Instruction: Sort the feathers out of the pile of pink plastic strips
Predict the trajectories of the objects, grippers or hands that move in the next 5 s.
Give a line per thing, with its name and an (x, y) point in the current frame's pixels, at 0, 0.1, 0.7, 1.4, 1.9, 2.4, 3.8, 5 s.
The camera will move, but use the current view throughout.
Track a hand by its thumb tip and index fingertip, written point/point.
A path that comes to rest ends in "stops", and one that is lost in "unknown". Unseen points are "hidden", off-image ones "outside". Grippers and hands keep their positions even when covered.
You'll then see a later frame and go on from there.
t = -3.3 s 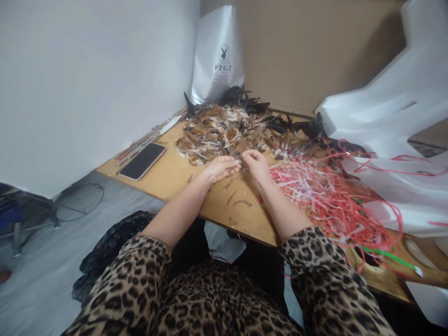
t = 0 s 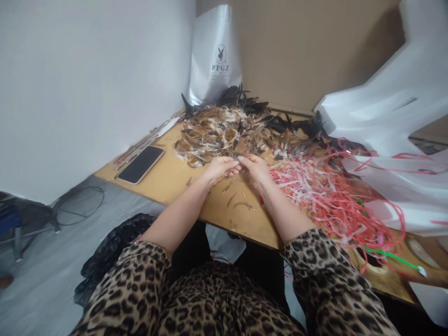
bunch of brown feathers: (241, 148) (236, 145) (229, 141) (229, 139) (232, 140) (237, 143) (238, 149) (237, 149)
left hand: (239, 162)/(239, 165) (236, 159)/(236, 161) (230, 153)/(230, 156) (229, 153)/(229, 155) (232, 154)/(232, 157) (236, 158)/(235, 161) (239, 164)/(238, 167) (240, 164)/(239, 166)
right hand: (240, 156)/(242, 159) (247, 153)/(246, 154) (249, 162)/(247, 162) (243, 161)/(240, 162) (250, 153)/(249, 153) (243, 159)/(242, 160) (244, 162)/(245, 164) (242, 163)/(244, 167)

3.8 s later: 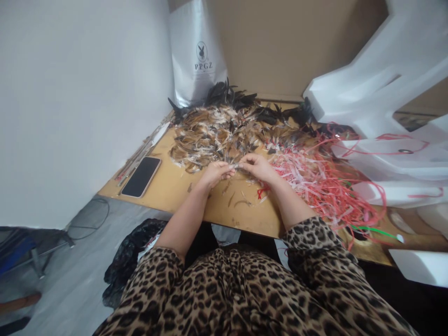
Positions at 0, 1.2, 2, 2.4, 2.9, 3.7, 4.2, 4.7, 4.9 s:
bunch of brown feathers: (232, 154) (231, 153) (224, 147) (228, 149) (231, 151) (225, 149) (227, 151) (221, 145) (221, 146)
left hand: (234, 168)/(233, 170) (235, 167)/(235, 169) (228, 160)/(228, 162) (233, 163)/(232, 165) (235, 165)/(234, 168) (231, 163)/(233, 163) (232, 165)/(234, 165) (225, 158)/(226, 157) (224, 158)/(226, 157)
right hand: (239, 165)/(240, 166) (237, 165)/(239, 169) (234, 161)/(234, 160) (235, 161)/(236, 161) (235, 162)/(237, 163) (232, 166)/(233, 158) (231, 166)/(233, 155) (246, 157)/(245, 158) (241, 166)/(239, 165)

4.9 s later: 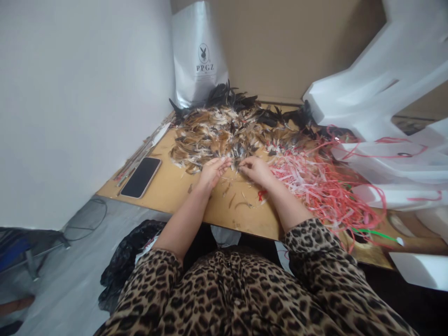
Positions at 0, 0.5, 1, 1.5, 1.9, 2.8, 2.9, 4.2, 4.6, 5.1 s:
bunch of brown feathers: (222, 147) (223, 148) (230, 153) (230, 151) (228, 151) (233, 151) (233, 152) (228, 150) (223, 148) (232, 154)
left hand: (226, 159)/(228, 159) (227, 160)/(228, 160) (230, 166)/(233, 165) (234, 167)/(235, 168) (233, 165)/(234, 165) (236, 167)/(236, 170) (237, 167)/(237, 170) (232, 163)/(233, 165) (226, 161)/(228, 159) (234, 169)/(237, 169)
right hand: (242, 167)/(240, 167) (240, 167)/(240, 168) (238, 166)/(236, 164) (239, 160)/(240, 167) (239, 160)/(240, 163) (236, 162)/(239, 165) (236, 162)/(239, 166) (249, 160)/(248, 161) (255, 154)/(252, 153) (254, 155)/(251, 153)

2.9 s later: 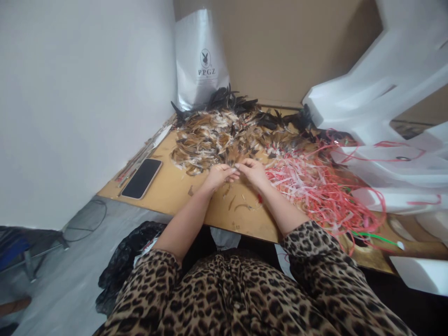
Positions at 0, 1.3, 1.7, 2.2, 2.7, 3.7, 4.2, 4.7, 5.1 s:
bunch of brown feathers: (234, 154) (229, 152) (223, 150) (233, 156) (226, 151) (234, 154) (234, 156) (229, 153) (227, 152)
left hand: (237, 169)/(237, 172) (232, 165)/(233, 167) (226, 163)/(228, 161) (234, 171)/(237, 171) (230, 165)/(233, 165) (237, 170)/(236, 173) (236, 169)/(236, 172) (232, 166)/(233, 168) (231, 166)/(232, 166)
right hand: (236, 164)/(239, 168) (249, 162)/(249, 163) (255, 157)/(252, 155) (254, 157)/(251, 156) (243, 161)/(243, 165) (237, 165)/(241, 169) (245, 161)/(245, 163) (248, 172)/(253, 174) (250, 164)/(251, 166)

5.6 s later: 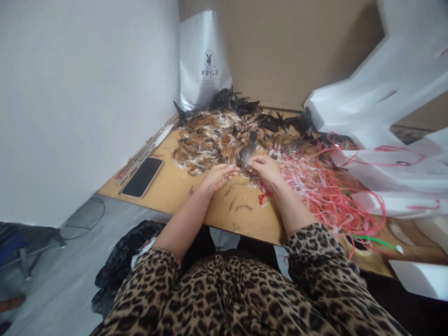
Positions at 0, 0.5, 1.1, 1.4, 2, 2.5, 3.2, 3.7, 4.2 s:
right hand: (248, 162)/(248, 164) (257, 153)/(257, 155) (244, 154)/(243, 155) (240, 157)/(240, 158) (247, 160)/(251, 162) (237, 162)/(241, 165) (236, 161)/(238, 164) (235, 162)/(241, 167) (236, 166)/(240, 169)

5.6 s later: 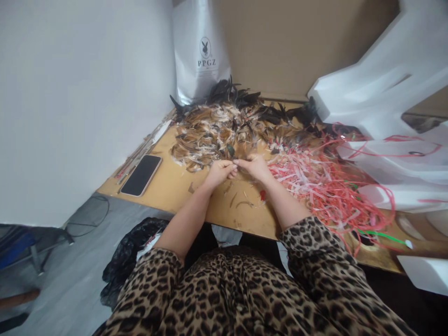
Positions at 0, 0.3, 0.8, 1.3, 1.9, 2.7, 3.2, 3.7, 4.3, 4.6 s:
bunch of brown feathers: (239, 151) (223, 143) (223, 143) (223, 144) (227, 145) (225, 145) (230, 146) (232, 148) stops
left hand: (237, 166)/(237, 170) (226, 156)/(228, 158) (227, 156)/(228, 157) (226, 156)/(228, 156) (230, 159)/(232, 159) (228, 160)/(229, 158) (231, 162)/(232, 162) (233, 162)/(235, 162) (232, 166)/(234, 165) (231, 162)/(231, 164)
right hand: (235, 160)/(243, 166) (245, 154)/(246, 156) (237, 157)/(238, 158) (245, 152)/(246, 154) (244, 155)/(247, 150) (240, 158)/(242, 156) (237, 158)/(238, 162) (236, 156)/(243, 159) (235, 160)/(236, 159) (244, 153)/(244, 154)

